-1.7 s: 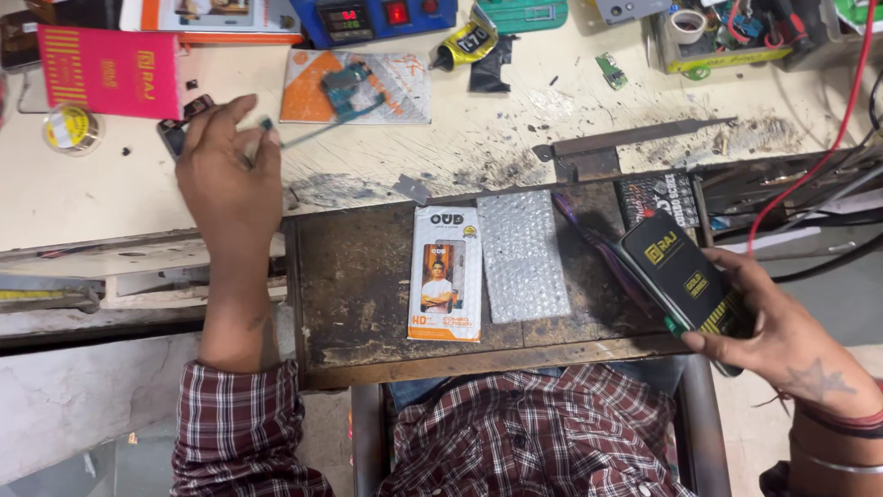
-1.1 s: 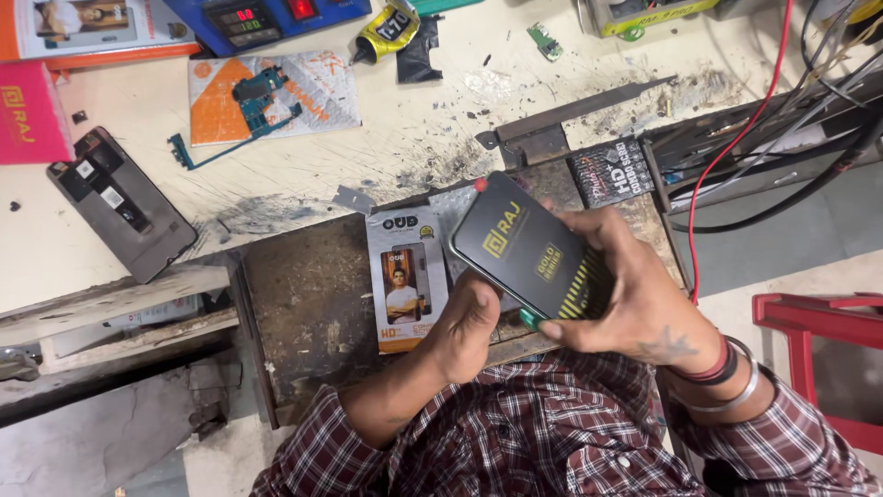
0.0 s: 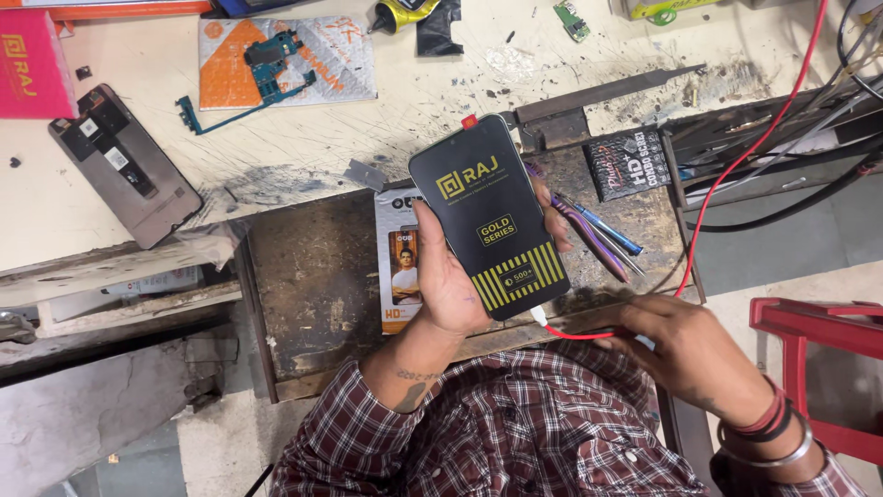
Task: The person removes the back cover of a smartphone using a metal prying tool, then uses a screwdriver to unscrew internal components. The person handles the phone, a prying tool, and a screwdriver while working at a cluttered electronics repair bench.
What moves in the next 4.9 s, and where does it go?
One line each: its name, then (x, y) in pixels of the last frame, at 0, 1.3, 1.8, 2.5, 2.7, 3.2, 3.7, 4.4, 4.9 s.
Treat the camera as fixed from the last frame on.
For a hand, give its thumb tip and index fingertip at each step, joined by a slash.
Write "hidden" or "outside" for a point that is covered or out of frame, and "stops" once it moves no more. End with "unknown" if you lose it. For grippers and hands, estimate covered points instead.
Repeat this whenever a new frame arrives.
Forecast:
smartphone with black and gold screen film: (488, 221) (392, 196) (391, 200) (408, 205) (416, 209) (419, 211) (425, 259) (507, 330) (501, 335)
red charging cable: (694, 235) (620, 215) (630, 216) (650, 209) (653, 207) (665, 199) (658, 212) (673, 206) (673, 206)
left hand: (411, 202)/(529, 190) (317, 198)/(422, 163) (315, 202)/(427, 175) (331, 210)/(449, 182) (341, 209)/(453, 182) (340, 205)/(449, 176) (347, 238)/(430, 200) (505, 379)/(465, 325) (500, 346)/(508, 353)
right hand: (609, 345)/(607, 319) (473, 312)/(476, 284) (465, 295)/(465, 296) (469, 295)/(472, 292) (469, 299)/(471, 296) (469, 302)/(473, 303) (492, 313)/(489, 299) (557, 337)/(544, 313) (557, 344)/(533, 331)

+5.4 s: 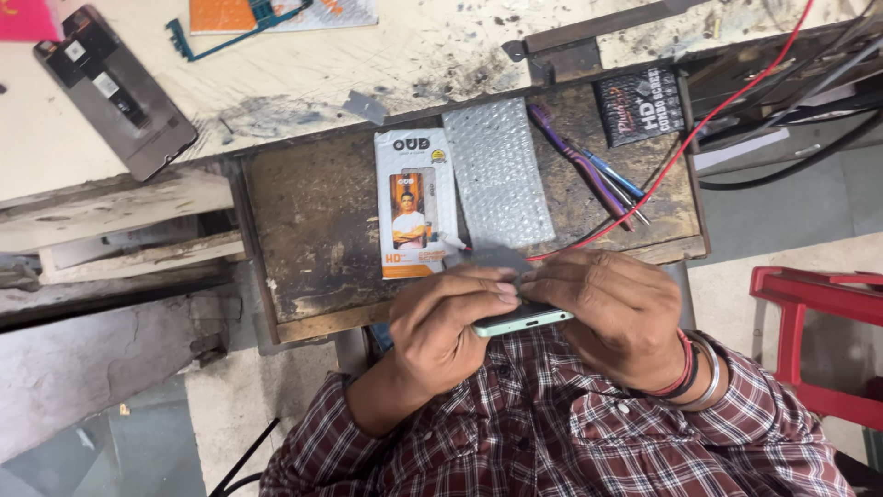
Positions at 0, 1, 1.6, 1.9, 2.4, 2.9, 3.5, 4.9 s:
smartphone with black and gold screen film: (510, 293) (478, 315) (482, 320) (486, 321) (487, 316) (510, 350) (513, 379) (509, 358)
long metal tweezers: (618, 192) (618, 192) (607, 178) (620, 175) (608, 172) (687, 218) (654, 334) (592, 344)
left hand: (521, 301)/(508, 293) (485, 311)/(468, 297) (492, 313)/(478, 299) (494, 323)/(480, 310) (493, 308)/(506, 292) (521, 364)/(523, 328) (525, 376)/(524, 349) (516, 358)/(514, 328)
right hand: (549, 304)/(532, 279) (610, 194)/(621, 182) (610, 192)/(624, 190) (609, 192)/(626, 181) (612, 187)/(623, 173) (688, 224)/(687, 218) (636, 375)/(641, 346) (550, 359)/(564, 347)

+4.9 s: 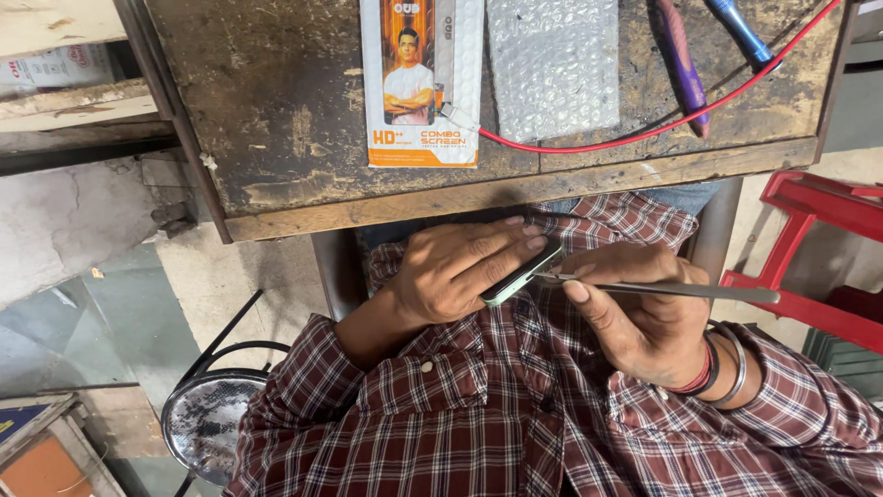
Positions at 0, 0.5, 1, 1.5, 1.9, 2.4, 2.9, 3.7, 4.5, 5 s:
long metal tweezers: (657, 287) (648, 270) (636, 255) (625, 238) (658, 273) (642, 267) (632, 242) (652, 295) (642, 264) (633, 246)
right hand: (575, 283)/(597, 272) (566, 276)/(579, 267) (566, 277)/(571, 266) (580, 261)/(581, 251) (584, 276)/(597, 266) (566, 275)/(578, 266) (575, 266)/(578, 256) (571, 287)/(591, 277) (563, 275)/(573, 263) (569, 270)/(569, 259)

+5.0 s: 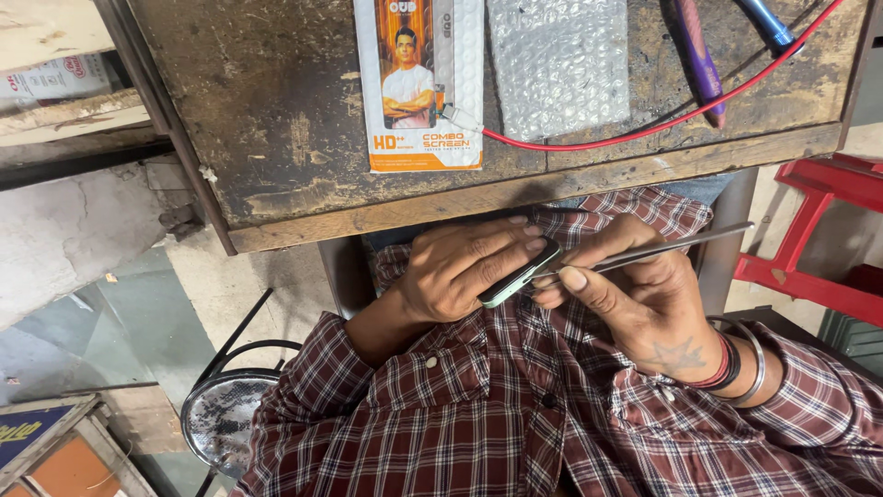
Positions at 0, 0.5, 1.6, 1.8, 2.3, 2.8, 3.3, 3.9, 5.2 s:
smartphone with black and gold screen film: (519, 273) (520, 273) (519, 272) (521, 271) (525, 272) (522, 273) (519, 274) (526, 272) (218, 230)
long metal tweezers: (643, 251) (658, 256) (636, 237) (663, 268) (658, 280) (642, 248) (628, 239) (657, 298) (745, 219)
left hand: (525, 269)/(533, 242) (528, 270)/(536, 242) (524, 267)/(534, 239) (528, 268)/(535, 239) (531, 274)/(540, 243) (524, 268)/(535, 240) (526, 267)/(535, 243) (531, 267)/(538, 241) (418, 167)/(407, 103)
right hand: (577, 276)/(576, 264) (594, 275)/(598, 265) (582, 265)/(580, 257) (597, 279)/(603, 268) (580, 286)/(588, 274) (580, 272)/(579, 262) (587, 260)/(579, 256) (584, 289)/(596, 281) (720, 231)/(711, 236)

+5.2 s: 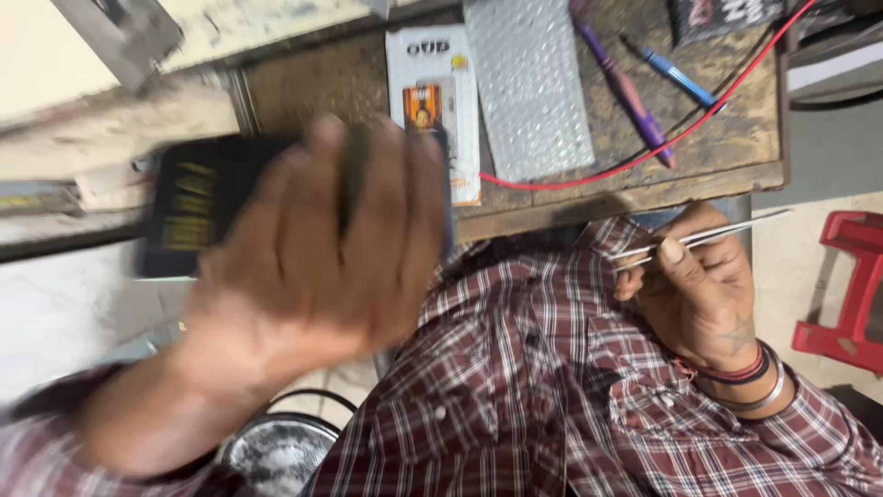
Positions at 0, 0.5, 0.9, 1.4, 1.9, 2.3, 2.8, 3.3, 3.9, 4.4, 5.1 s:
smartphone with black and gold screen film: (292, 204) (203, 157) (447, 252) (515, 238) (504, 228) (481, 228) (480, 248) (532, 297) (542, 309) (544, 306) (542, 321)
long metal tweezers: (698, 236) (724, 236) (737, 251) (590, 269) (554, 269) (698, 220) (710, 212) (733, 295) (691, 312) (673, 309) (659, 289)
left hand: (408, 177)/(396, 136) (370, 64)/(369, 41) (468, 264)/(459, 230) (520, 208)/(501, 148) (488, 197)/(497, 139) (438, 179)/(480, 141) (495, 235)/(504, 185) (551, 287)/(559, 251) (566, 305)/(572, 263) (554, 310)/(574, 254) (570, 342)/(581, 275)
right hand: (679, 247)/(674, 253) (694, 242)/(692, 237) (704, 260)/(675, 275) (551, 261)/(572, 246) (522, 293)/(522, 240) (709, 203)/(657, 238) (660, 245)/(673, 218) (634, 317)/(643, 302) (595, 314)/(607, 302) (588, 312)/(598, 297) (591, 321)/(589, 316)

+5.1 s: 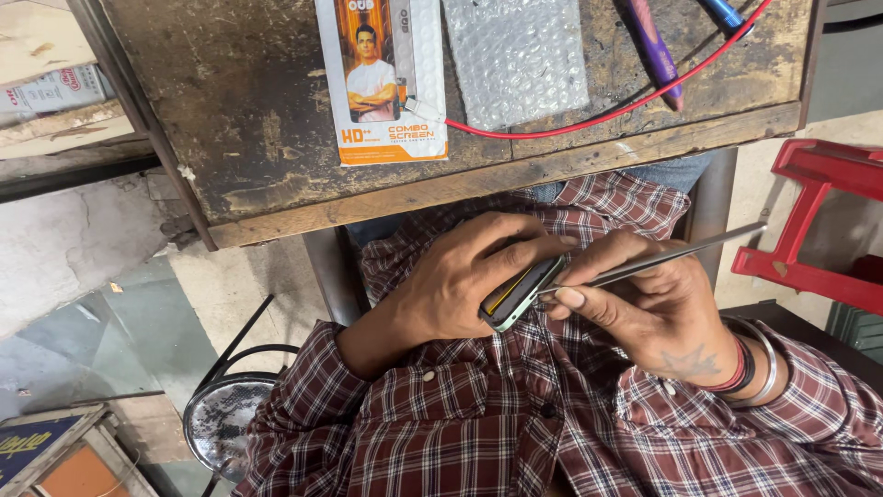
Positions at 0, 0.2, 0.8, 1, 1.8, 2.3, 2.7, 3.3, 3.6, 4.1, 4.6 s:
long metal tweezers: (653, 260) (648, 253) (658, 253) (669, 267) (656, 263) (648, 251) (633, 240) (672, 311) (656, 263) (644, 250) (676, 275)
left hand: (550, 311)/(565, 244) (548, 310)/(564, 244) (544, 298)/(558, 236) (541, 301)/(556, 236) (555, 304)/(569, 247) (549, 306)/(568, 252) (549, 299)/(561, 244) (551, 290)/(575, 243) (555, 305)/(572, 251) (554, 301)/(569, 250) (557, 298)/(577, 244)
right hand: (576, 296)/(573, 290) (577, 293)/(571, 288) (588, 289)/(585, 279) (584, 294)/(586, 281) (580, 303)/(566, 295) (581, 295)/(566, 292) (585, 285)/(570, 281) (575, 311)/(579, 297) (582, 306)/(567, 295) (584, 293)/(567, 292) (594, 306)/(581, 295)

